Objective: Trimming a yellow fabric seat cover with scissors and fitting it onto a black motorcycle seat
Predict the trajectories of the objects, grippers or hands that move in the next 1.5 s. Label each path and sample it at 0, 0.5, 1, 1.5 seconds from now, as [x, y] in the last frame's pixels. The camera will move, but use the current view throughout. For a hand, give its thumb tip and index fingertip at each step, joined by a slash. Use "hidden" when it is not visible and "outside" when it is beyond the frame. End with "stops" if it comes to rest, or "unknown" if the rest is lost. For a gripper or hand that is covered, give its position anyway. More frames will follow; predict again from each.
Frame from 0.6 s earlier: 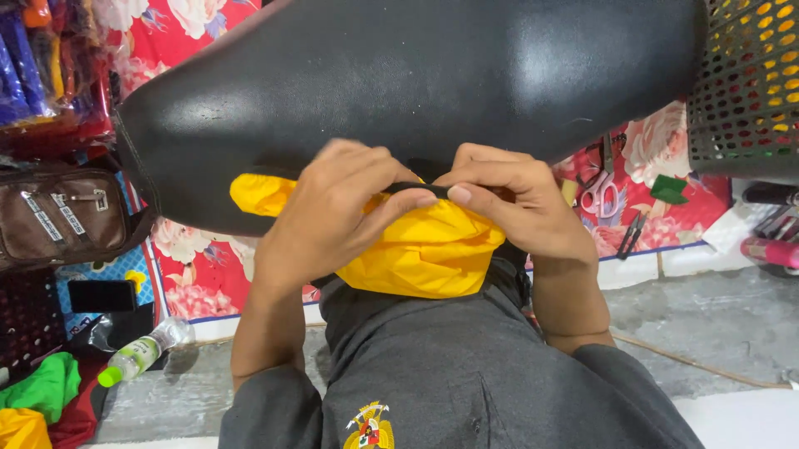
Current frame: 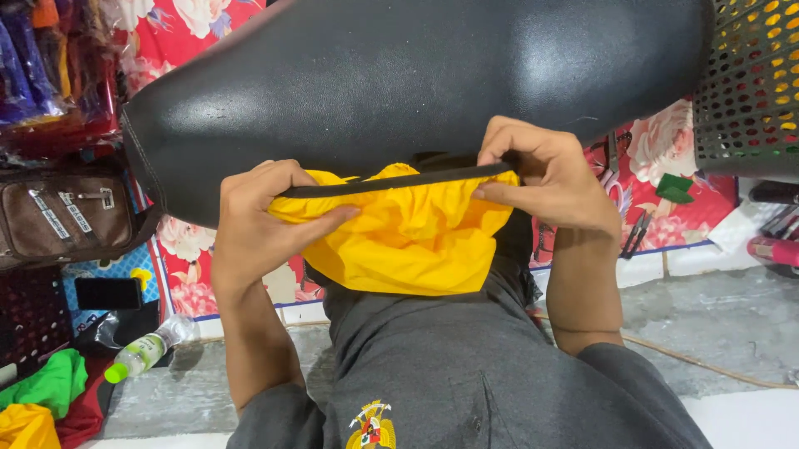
left hand: [343, 209]/[323, 190] [318, 205]/[298, 195] [318, 207]/[298, 198] [374, 154]/[370, 131]
right hand: [472, 190]/[476, 177] [513, 165]/[492, 169] [496, 173]/[489, 171] [473, 175]/[469, 172]

